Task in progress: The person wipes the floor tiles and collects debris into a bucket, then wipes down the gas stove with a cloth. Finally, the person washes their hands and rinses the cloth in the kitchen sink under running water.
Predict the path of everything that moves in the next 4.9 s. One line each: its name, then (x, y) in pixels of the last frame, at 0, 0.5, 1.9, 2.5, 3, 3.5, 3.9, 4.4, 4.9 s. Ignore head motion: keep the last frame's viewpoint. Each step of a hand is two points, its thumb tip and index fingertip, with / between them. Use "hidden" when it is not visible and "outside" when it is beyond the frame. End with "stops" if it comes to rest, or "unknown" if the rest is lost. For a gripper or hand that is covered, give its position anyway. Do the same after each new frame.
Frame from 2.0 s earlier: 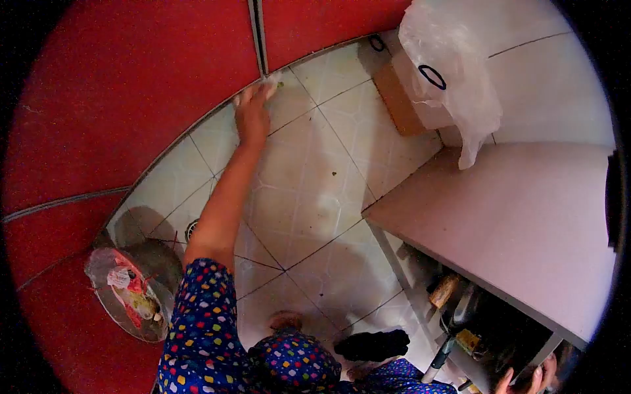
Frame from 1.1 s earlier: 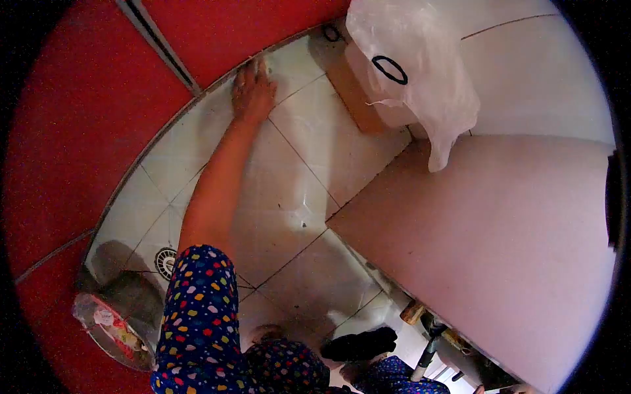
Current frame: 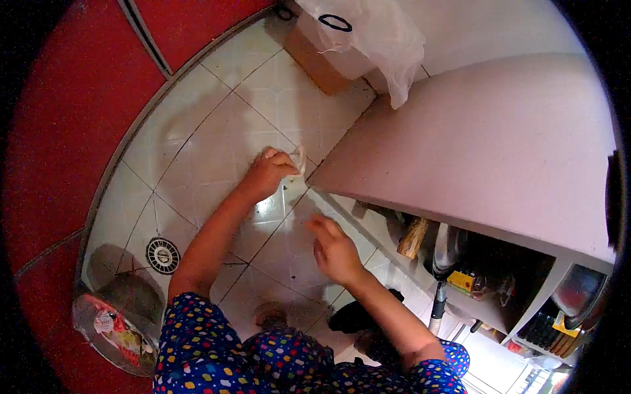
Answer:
crumpled white wipe: (295, 162) (339, 162) (292, 198) (378, 114) (367, 143) (362, 134) (366, 131) (308, 100) (311, 173)
left hand: (281, 173)/(293, 171) (321, 163)/(335, 153) (296, 183)/(304, 180) (381, 121)/(381, 113) (359, 163)/(366, 142) (359, 153)/(365, 135) (363, 153)/(365, 137) (300, 126)/(310, 115) (301, 177)/(312, 174)
right hand: (316, 252)/(309, 230) (320, 266)/(318, 219) (308, 265)/(304, 217) (306, 261)/(300, 218) stops

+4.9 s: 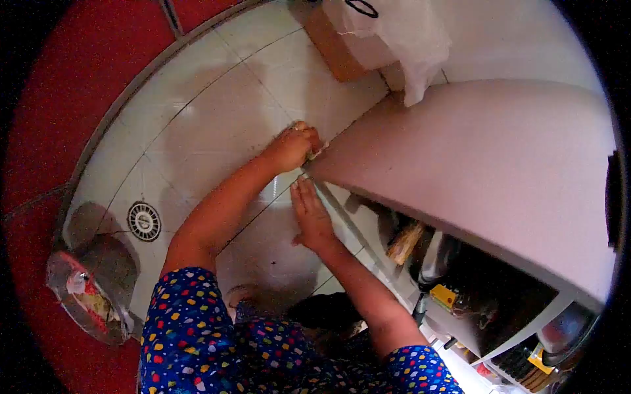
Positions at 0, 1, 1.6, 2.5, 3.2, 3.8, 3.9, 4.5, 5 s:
crumpled white wipe: (314, 149) (272, 206) (143, 93) (218, 35) (162, 143) (252, 167) (250, 156) (212, 17) outside
left hand: (304, 151)/(315, 149) (255, 199)/(266, 194) (170, 81)/(152, 76) (225, 51)/(222, 33) (153, 154)/(153, 142) (241, 174)/(255, 161) (242, 163)/(256, 148) (205, 38)/(214, 24) (269, 1)/outside
right hand: (296, 239)/(296, 186) (295, 244)/(305, 203) (294, 243)/(303, 199) (294, 241)/(298, 194) (293, 244)/(296, 197) (293, 244)/(295, 197) (293, 243)/(295, 197) (294, 241)/(299, 194) (294, 242)/(298, 192)

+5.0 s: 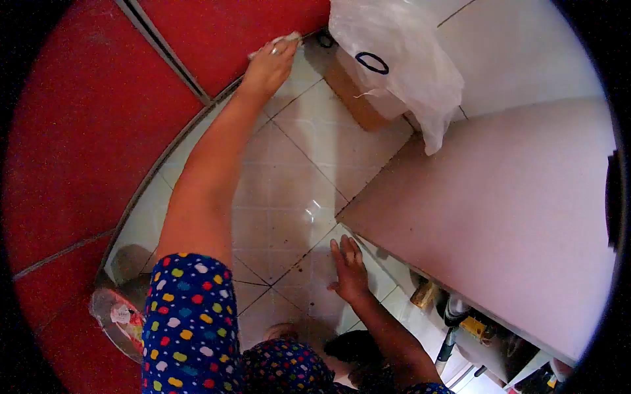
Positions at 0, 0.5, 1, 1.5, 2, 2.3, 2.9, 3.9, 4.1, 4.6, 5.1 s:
crumpled white wipe: (280, 41) (282, 45) (228, 80) (253, 17) (269, 104) (254, 165) (251, 160) (124, 198) (128, 187) (233, 61) (269, 40)
left hand: (285, 61)/(294, 44) (281, 62)/(288, 51) (226, 105)/(234, 85) (245, 54)/(252, 36) (258, 102)/(268, 90) (237, 159)/(248, 145) (250, 174)/(250, 162) (143, 210)/(140, 204) (146, 197)/(144, 191) (246, 92)/(246, 88) (284, 62)/(288, 59)

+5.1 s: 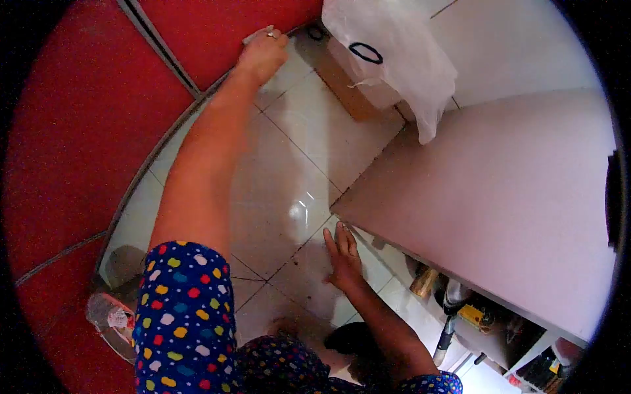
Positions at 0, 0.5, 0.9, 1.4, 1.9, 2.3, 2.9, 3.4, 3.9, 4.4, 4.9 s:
crumpled white wipe: (258, 34) (246, 104) (402, 144) (388, 158) (416, 124) (392, 150) (400, 128) (335, 198) (349, 162) (321, 249) (352, 249)
left hand: (274, 56)/(278, 53) (247, 106)/(250, 102) (396, 146)/(392, 143) (387, 163)/(388, 161) (417, 122)/(415, 129) (393, 150)/(392, 157) (396, 132)/(395, 127) (325, 202)/(334, 200) (336, 160)/(344, 151) (317, 243)/(322, 239) (349, 242)/(347, 240)

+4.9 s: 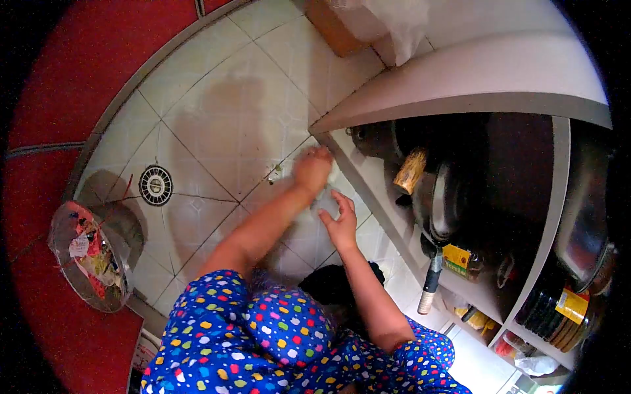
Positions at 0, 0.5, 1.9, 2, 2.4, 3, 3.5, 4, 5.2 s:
crumpled white wipe: (328, 169) (344, 139) (330, 145) (322, 147) (362, 172) (200, 121) (201, 110) (218, 52) (251, 23)
left hand: (326, 161)/(324, 160) (339, 160)/(348, 145) (337, 170)/(348, 158) (333, 174)/(343, 161) (366, 202)/(376, 195) (199, 134)/(197, 125) (190, 120)/(192, 110) (235, 49)/(216, 36) (274, 25)/(262, 8)
right hand: (321, 212)/(333, 192) (358, 207)/(368, 192) (363, 227)/(370, 209) (361, 228)/(368, 211) (361, 231)/(365, 217) (323, 222)/(320, 212) (309, 186)/(313, 155) (302, 198)/(310, 152) (303, 195)/(309, 149)

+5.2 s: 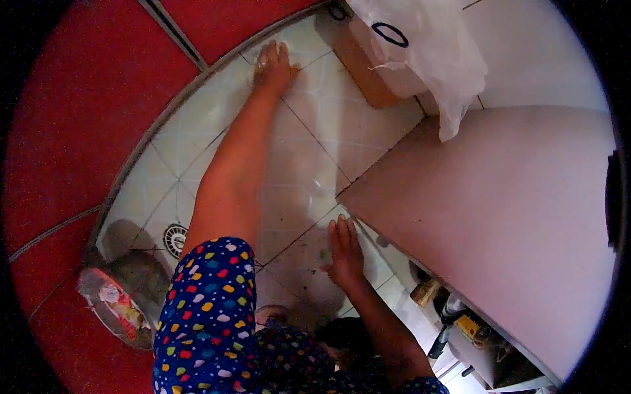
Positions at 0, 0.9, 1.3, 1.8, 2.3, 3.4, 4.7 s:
crumpled white wipe: (272, 57) (298, 226) (172, 136) (287, 224) (281, 233) (281, 233) (362, 283)
plastic-lined waste bucket: (122, 300) (122, 300) (122, 300) (122, 300) (122, 300) (272, 136) (277, 113)
left hand: (296, 66)/(281, 45) (281, 237)/(288, 227) (177, 146)/(178, 137) (275, 248)/(284, 236) (167, 342)/(169, 323) (280, 215)/(279, 196) (348, 309)/(357, 304)
right hand: (325, 266)/(333, 223) (323, 270)/(328, 227) (323, 270)/(329, 226) (323, 270)/(329, 226) (326, 278)/(330, 249) (324, 300)/(326, 281) (375, 287)/(382, 275)

